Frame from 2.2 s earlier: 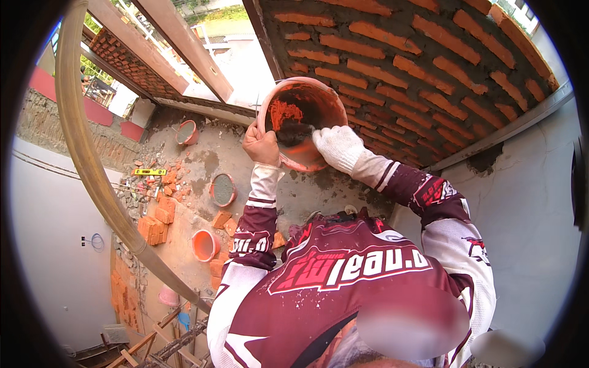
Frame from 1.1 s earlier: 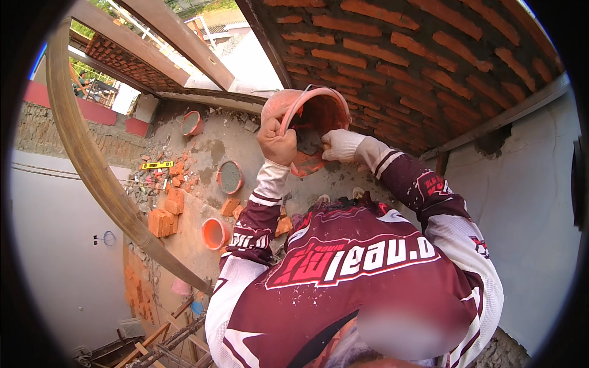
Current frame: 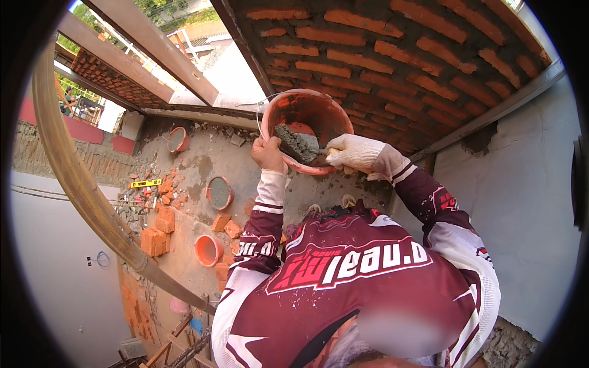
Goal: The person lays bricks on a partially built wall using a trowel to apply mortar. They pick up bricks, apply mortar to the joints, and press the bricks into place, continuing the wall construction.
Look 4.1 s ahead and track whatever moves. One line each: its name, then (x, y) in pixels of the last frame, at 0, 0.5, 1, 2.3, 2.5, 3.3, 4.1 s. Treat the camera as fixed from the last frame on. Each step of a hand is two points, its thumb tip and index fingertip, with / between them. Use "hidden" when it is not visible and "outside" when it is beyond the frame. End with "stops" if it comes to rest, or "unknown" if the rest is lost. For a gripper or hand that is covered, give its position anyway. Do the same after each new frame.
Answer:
nearly empty orange bucket: (306, 131) (301, 156) (289, 176) (297, 179) (286, 188) (271, 208) (167, 259)
metal trowel with wooden handle: (307, 148) hidden hidden hidden hidden (383, 195) (362, 212)
left hand: (275, 139)/(271, 136) (268, 165)/(266, 167) (261, 187)/(257, 190) (275, 199)/(273, 203) (275, 207)/(275, 213) (240, 219)/(244, 222) (215, 191)/(218, 201)

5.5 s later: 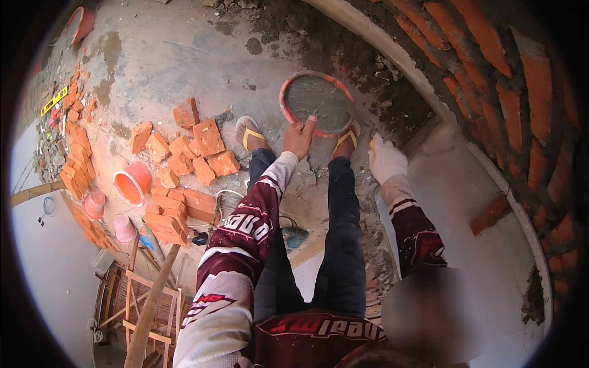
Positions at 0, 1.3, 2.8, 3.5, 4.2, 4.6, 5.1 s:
metal trowel with wooden handle: (366, 140) (329, 123) (315, 121) (328, 129) (309, 121) (320, 126) hidden
left hand: (312, 116)/(306, 135) (264, 166)/(251, 160) (262, 222)/(248, 214) (263, 224)/(250, 217) (263, 222)/(249, 215) (261, 209)/(246, 205) (246, 195)/(233, 189)
right hand: (373, 152)/(379, 142) (344, 140)/(350, 129) (323, 136)/(330, 133) (335, 144)/(343, 139) (317, 138)/(324, 135) (337, 150)/(344, 140) unknown

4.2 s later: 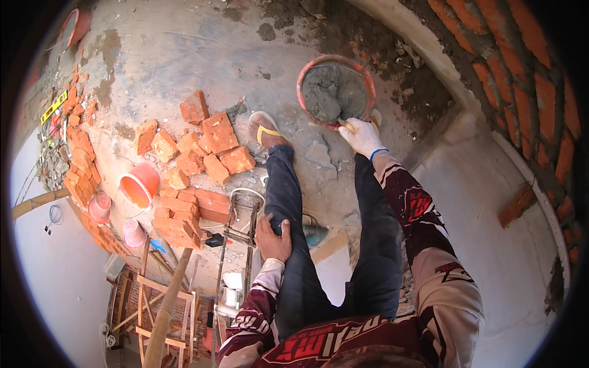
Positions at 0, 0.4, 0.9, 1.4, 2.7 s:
metal trowel with wooden handle: (331, 110) (348, 114) hidden hidden hidden
left hand: (285, 222)/(270, 215) (284, 208)/(266, 204) (267, 194)/(250, 187) (273, 207)/(265, 205) (246, 215)/(245, 214)
right hand: (341, 128)/(347, 125) (368, 140)/(374, 130) unknown

